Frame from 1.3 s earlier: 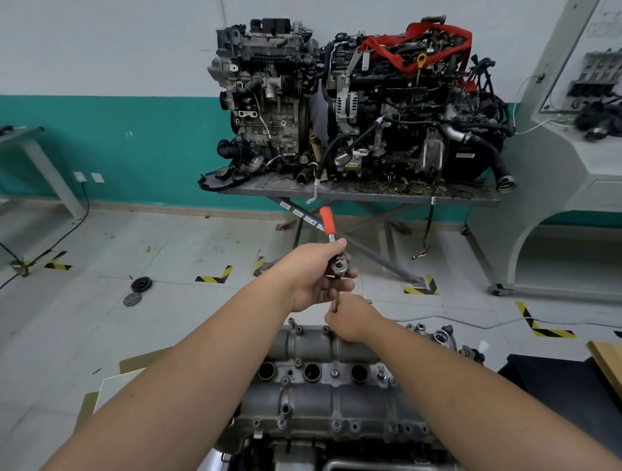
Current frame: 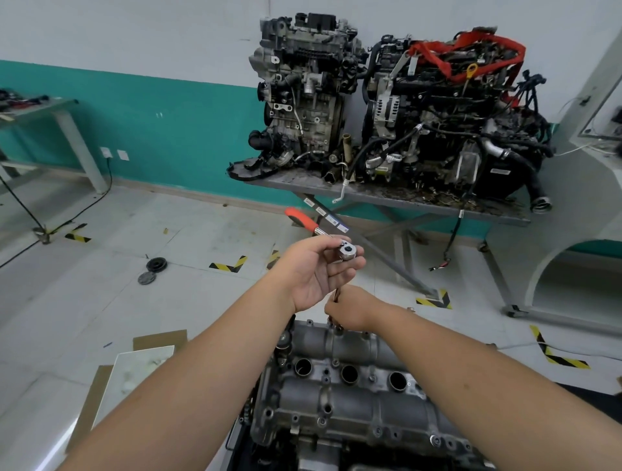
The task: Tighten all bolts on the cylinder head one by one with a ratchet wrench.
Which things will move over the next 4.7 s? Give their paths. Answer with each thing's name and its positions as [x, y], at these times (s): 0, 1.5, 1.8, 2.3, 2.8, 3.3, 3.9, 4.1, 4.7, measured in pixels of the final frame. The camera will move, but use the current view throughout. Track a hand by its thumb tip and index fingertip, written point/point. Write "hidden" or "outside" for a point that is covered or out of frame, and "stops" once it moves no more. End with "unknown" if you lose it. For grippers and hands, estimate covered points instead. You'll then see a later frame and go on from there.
red-handled ratchet wrench with extension bar: [323, 235] [370, 275] [355, 282] [300, 260] [371, 250] [313, 271] [369, 249] [351, 262] [323, 233]
left hand: [341, 244]/[351, 243] [370, 268]/[358, 244] [353, 270]/[355, 234] [339, 311]/[324, 314] [339, 314]/[321, 320] [332, 313]/[323, 309] [333, 315]/[322, 315] stops
right hand: [333, 306]/[340, 316] [376, 259]/[349, 227] [359, 258]/[315, 256] [314, 261]/[333, 270] [343, 238]/[327, 237] [332, 255]/[329, 249] [345, 238]/[355, 241] [328, 240]/[318, 224] [329, 244]/[324, 251]

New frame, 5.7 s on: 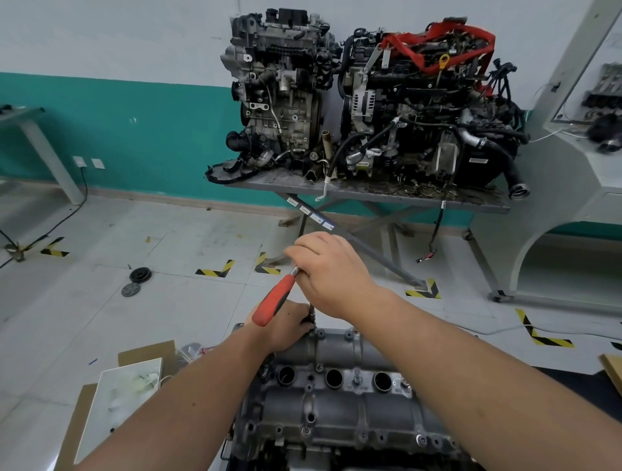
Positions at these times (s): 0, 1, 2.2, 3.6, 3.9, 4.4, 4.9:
red-handled ratchet wrench with extension bar: [293, 275] [345, 252] [307, 236] [301, 240] [345, 259] [277, 263] [294, 245]
right hand: [301, 267]/[290, 252] [316, 236]/[306, 229] [303, 249]/[295, 253] [297, 251]/[295, 257] [318, 234]/[310, 227] [278, 268]/[298, 252] [298, 251]/[296, 265]

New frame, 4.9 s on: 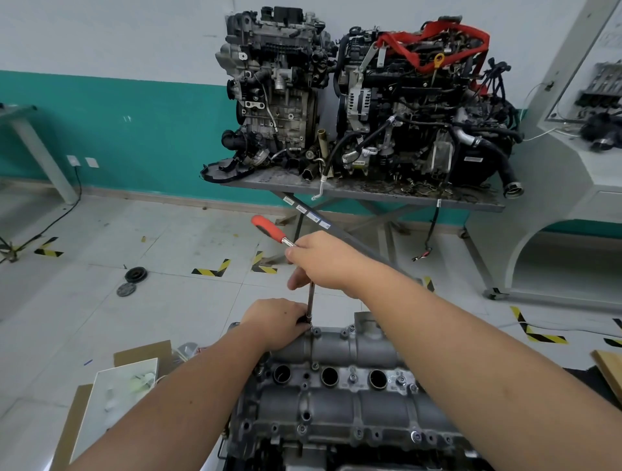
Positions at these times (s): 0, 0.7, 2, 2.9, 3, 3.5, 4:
red-handled ratchet wrench with extension bar: [289, 244] [314, 283] [295, 285] [333, 257] [318, 278] [276, 274] [346, 248]
left hand: [310, 318]/[303, 316] [306, 318]/[293, 322] [309, 317]/[302, 302] [309, 319]/[298, 319] [307, 318]/[294, 323] [309, 318]/[298, 320] [308, 319]/[301, 317]
right hand: [292, 250]/[291, 264] [294, 258]/[285, 240] [302, 267]/[284, 255] [308, 232]/[296, 226] [292, 245]/[281, 236] [273, 271]/[291, 265] [311, 244]/[298, 243]

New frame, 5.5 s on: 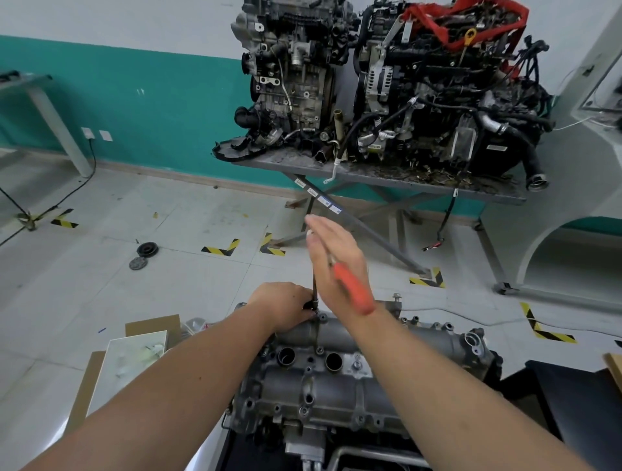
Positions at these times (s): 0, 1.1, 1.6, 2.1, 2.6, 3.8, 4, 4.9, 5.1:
red-handled ratchet wrench with extension bar: [335, 266] [353, 242] [316, 272] [285, 238] [344, 256] [352, 232] [350, 255] [289, 235] [343, 227]
right hand: [309, 236]/[303, 217] [318, 228]/[322, 231] [314, 254]/[304, 248] [300, 238]/[317, 248] [320, 226]/[311, 216] [316, 222]/[306, 222] [326, 225]/[317, 215] [295, 250]/[298, 260] [310, 228]/[297, 233]

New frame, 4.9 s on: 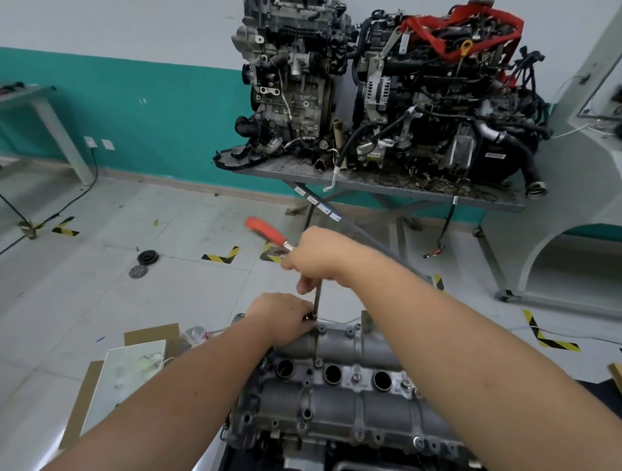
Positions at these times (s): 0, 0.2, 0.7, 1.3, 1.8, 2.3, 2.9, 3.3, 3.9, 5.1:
red-handled ratchet wrench with extension bar: [287, 246] [341, 238] [325, 294] [286, 247] [283, 246] [278, 257] [278, 269] [275, 260] [361, 267] [294, 248]
left hand: [316, 318]/[307, 316] [317, 317]/[307, 316] [308, 314]/[295, 322] [313, 317]/[307, 313] [314, 316]/[306, 312] [313, 317]/[302, 313] [313, 315]/[303, 311] [314, 316]/[304, 309] [313, 316]/[299, 313] [318, 318]/[304, 312]
right hand: [292, 262]/[296, 272] [307, 239]/[294, 245] [297, 262]/[290, 244] [294, 268]/[295, 270] [268, 247]/[300, 264] [270, 258]/[299, 264] [271, 269]/[299, 274] [269, 261]/[299, 266] [338, 237]/[308, 248] [307, 256]/[283, 256]

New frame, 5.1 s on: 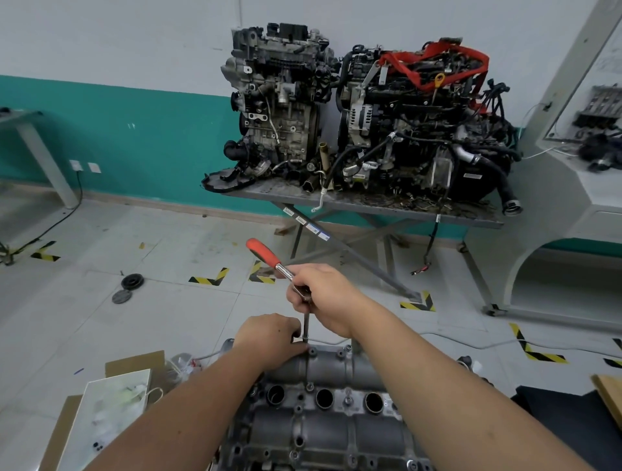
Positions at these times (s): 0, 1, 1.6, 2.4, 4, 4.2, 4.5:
red-handled ratchet wrench with extension bar: [284, 271] [344, 284] [307, 325] [263, 281] [336, 322] [310, 309] [270, 286]
left hand: [309, 341]/[295, 334] [308, 341]/[292, 339] [301, 337]/[289, 339] [258, 282]/[284, 283] [361, 311]/[334, 296] [332, 285]/[332, 268] [294, 265]/[313, 269]
right hand: [296, 280]/[273, 280] [304, 280]/[326, 287] [303, 289]/[297, 281] [276, 282]/[277, 268] unknown

